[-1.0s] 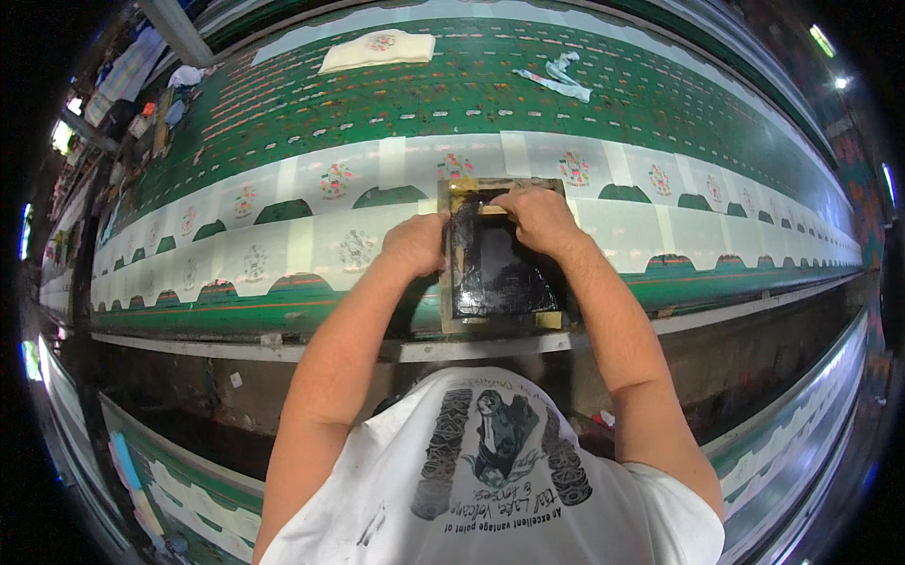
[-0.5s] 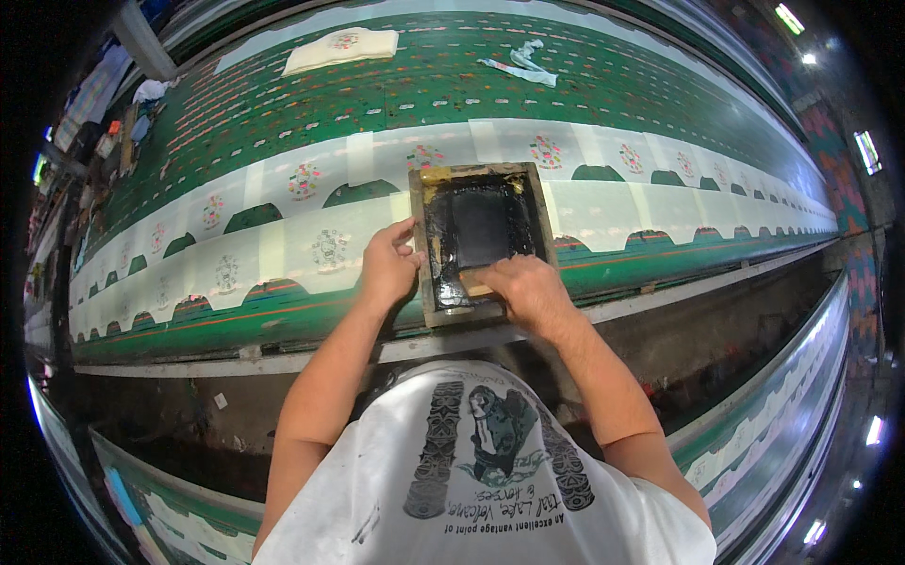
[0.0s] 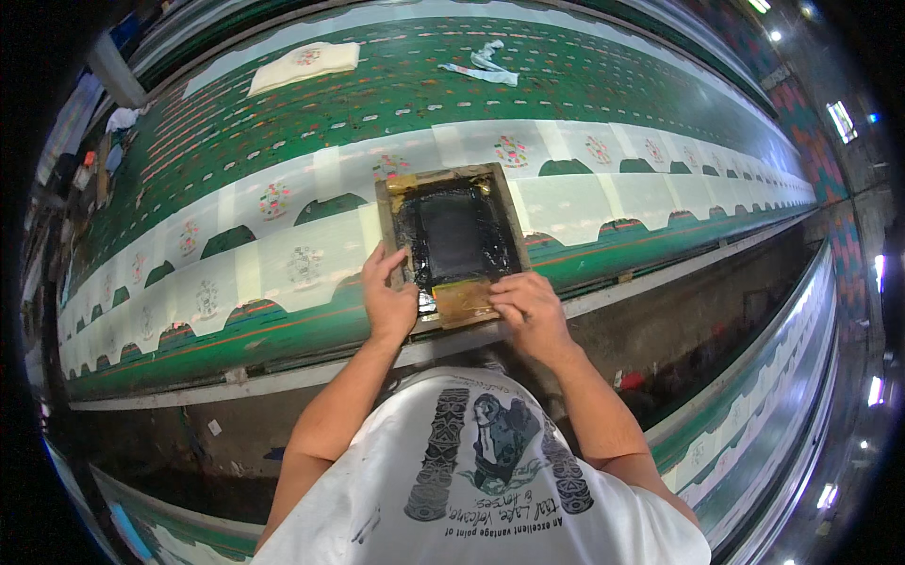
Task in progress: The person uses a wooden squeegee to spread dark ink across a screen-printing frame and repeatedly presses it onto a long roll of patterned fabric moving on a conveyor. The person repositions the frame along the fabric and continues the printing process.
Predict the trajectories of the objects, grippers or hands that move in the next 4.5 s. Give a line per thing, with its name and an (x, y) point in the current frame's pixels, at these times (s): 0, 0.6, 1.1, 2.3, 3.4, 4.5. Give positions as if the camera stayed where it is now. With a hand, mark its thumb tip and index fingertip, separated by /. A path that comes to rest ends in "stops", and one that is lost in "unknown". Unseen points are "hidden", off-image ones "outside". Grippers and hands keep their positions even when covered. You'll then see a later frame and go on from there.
wooden screen-printing frame: (452, 246) (526, 226) (573, 220) (565, 226) (605, 213) (640, 210)
wooden squeegee: (465, 302) (540, 282) (582, 272) (577, 214) (620, 263) (669, 230)
left hand: (406, 283)/(402, 252) (480, 263)/(483, 248) (526, 257)/(529, 242) (520, 249)/(517, 227) (572, 252)/(576, 238) (614, 240)/(615, 227)
right hand: (495, 311)/(497, 299) (592, 273)/(593, 267) (614, 281)/(619, 273) (591, 215)/(572, 209) (649, 264)/(648, 251) (677, 234)/(663, 231)

